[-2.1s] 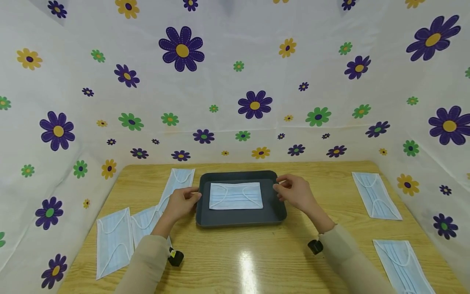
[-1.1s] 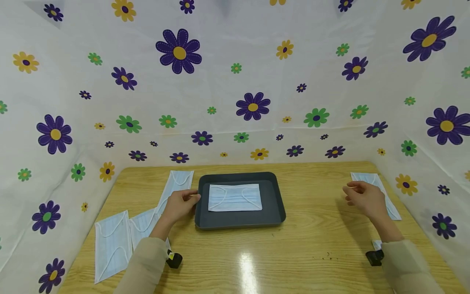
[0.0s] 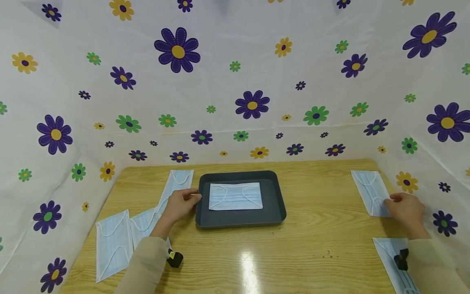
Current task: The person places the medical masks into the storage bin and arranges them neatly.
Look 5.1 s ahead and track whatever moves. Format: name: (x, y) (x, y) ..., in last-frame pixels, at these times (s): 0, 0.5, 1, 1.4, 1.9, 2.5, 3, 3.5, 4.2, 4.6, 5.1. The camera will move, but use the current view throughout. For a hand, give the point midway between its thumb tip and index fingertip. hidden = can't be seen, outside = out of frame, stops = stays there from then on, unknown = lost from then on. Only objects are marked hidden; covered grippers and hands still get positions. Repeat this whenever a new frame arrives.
light blue medical mask: (375, 194) (375, 194) (375, 193) (370, 187) (363, 184) (349, 182) (343, 188) (338, 185) (323, 180) (309, 179) (285, 181)
right hand: (389, 200) (393, 208) (392, 208) (391, 192) (388, 187) (370, 184) (363, 187) (358, 182) (341, 175) (323, 173) (299, 173)

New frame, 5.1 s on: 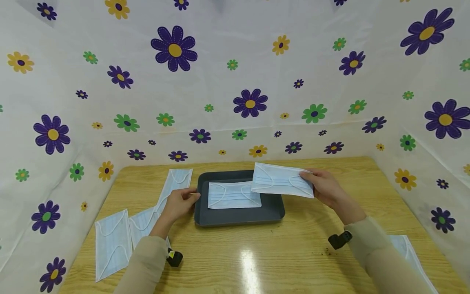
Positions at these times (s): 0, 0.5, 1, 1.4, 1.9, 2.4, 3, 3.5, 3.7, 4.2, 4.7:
light blue medical mask: (283, 180) (262, 184) (249, 185) (243, 189) (237, 191) stops
right hand: (298, 171) (276, 174) (264, 175) (258, 176) (251, 178) (248, 179) (249, 179) (252, 180) stops

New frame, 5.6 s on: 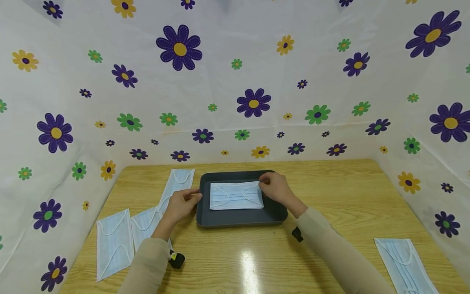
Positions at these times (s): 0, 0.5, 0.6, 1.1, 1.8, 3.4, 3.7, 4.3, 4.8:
light blue medical mask: (405, 269) (405, 269) (405, 269) (405, 269) (405, 269) hidden hidden hidden (358, 246)
right hand: (260, 181) (265, 182) (269, 181) (299, 187) (355, 206) unknown

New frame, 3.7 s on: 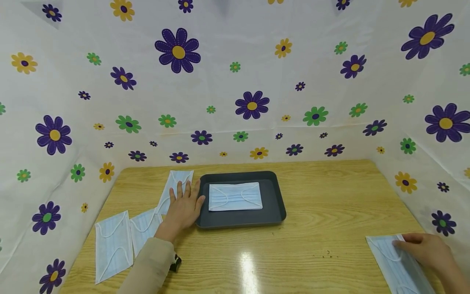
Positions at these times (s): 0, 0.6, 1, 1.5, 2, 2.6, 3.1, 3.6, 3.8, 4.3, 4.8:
light blue medical mask: hidden hidden (356, 247) (342, 233) (327, 216) (307, 201) (294, 196) (274, 197) (265, 198) (253, 198) (246, 200)

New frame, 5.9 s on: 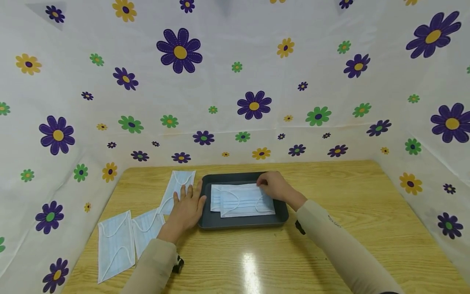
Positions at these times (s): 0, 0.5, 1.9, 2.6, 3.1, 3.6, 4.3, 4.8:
light blue medical mask: (247, 202) (242, 200) (237, 196) stops
right hand: (260, 185) (256, 183) (251, 178) (251, 176) (256, 175) (268, 175) (274, 182) (274, 184)

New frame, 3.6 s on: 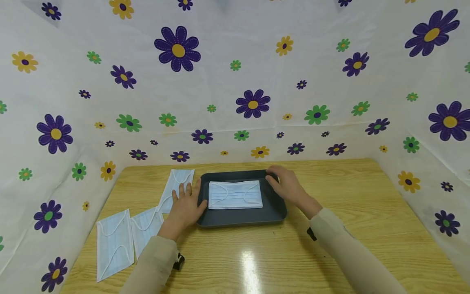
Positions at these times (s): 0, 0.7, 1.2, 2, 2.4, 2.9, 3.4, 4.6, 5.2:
right hand: (267, 173) (273, 181) (273, 183) unknown

